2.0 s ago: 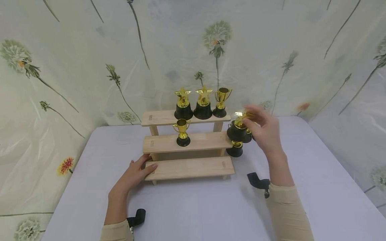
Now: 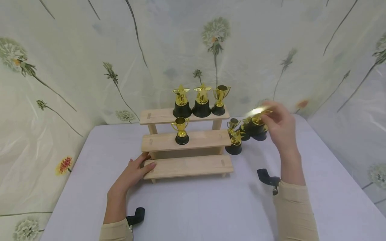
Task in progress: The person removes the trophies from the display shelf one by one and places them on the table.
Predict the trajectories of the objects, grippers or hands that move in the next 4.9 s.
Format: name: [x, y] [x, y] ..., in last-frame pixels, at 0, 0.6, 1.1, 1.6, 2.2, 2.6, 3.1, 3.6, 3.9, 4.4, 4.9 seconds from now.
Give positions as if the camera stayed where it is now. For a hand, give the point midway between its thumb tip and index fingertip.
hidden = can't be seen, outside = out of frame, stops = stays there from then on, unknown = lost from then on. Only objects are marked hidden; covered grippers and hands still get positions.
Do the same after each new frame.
gold star trophy with black base: [256, 123] [259, 125] [256, 128] [254, 132] [251, 137] [251, 138] [250, 141] stops
right hand: [266, 112] [269, 114] [267, 118] [265, 121] [262, 126] [261, 128] [259, 130] [262, 133] [262, 133] [261, 133] [257, 132]

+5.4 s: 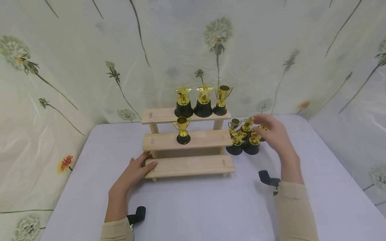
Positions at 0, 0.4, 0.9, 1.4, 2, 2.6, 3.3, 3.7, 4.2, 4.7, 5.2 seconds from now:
right hand: [258, 122] [251, 121] [236, 122] [231, 123] [220, 124] [212, 122] [202, 121] [198, 121] [193, 122] [188, 123] [190, 124]

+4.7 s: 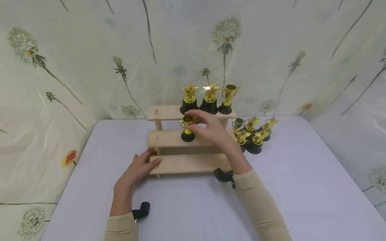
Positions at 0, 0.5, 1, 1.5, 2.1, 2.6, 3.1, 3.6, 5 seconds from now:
gold cup trophy with black base: [188, 129] [190, 130] [193, 130] [200, 129] [206, 129] [214, 128] [221, 127] [227, 125] [247, 121]
right hand: [194, 121] [196, 122] [200, 122] [207, 120] [214, 120] [222, 120] [229, 118] [235, 117] [256, 112]

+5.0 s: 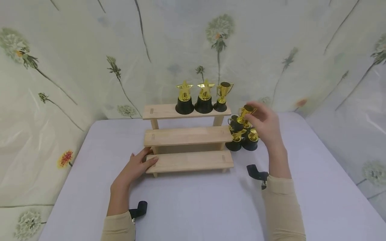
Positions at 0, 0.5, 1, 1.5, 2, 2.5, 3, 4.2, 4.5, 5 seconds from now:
gold cup trophy with black base: [242, 118] [254, 117] [263, 117] [273, 118] [280, 119] [278, 129] [274, 135] [266, 143] stops
right hand: [251, 110] [262, 109] [271, 109] [282, 108] [287, 111] [284, 120] [280, 127] [278, 129] [276, 124] [260, 115]

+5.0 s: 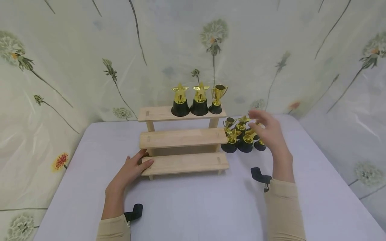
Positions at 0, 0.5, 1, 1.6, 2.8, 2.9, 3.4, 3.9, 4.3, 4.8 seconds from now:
gold cup trophy with black base: [217, 100] [217, 100] [217, 100] [217, 100] [219, 100] [220, 101] [224, 105] [228, 109] [233, 113] [237, 121]
right hand: [254, 117] [244, 111] [236, 102] [231, 93] [226, 91] [227, 91] [232, 95] [236, 100] [241, 104] [245, 113]

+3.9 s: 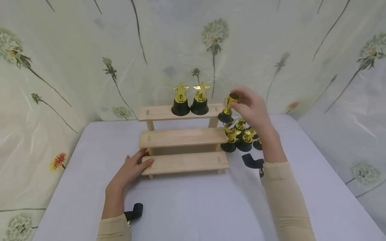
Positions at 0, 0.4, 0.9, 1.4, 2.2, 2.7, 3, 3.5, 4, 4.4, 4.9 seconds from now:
gold cup trophy with black base: [229, 108] [233, 112] [237, 121] [238, 128] [235, 140] [234, 148] [233, 151] stops
right hand: [237, 99] [241, 103] [245, 112] [245, 120] [243, 132] [241, 140] [241, 143] [239, 145] [239, 145] [237, 139] [238, 123]

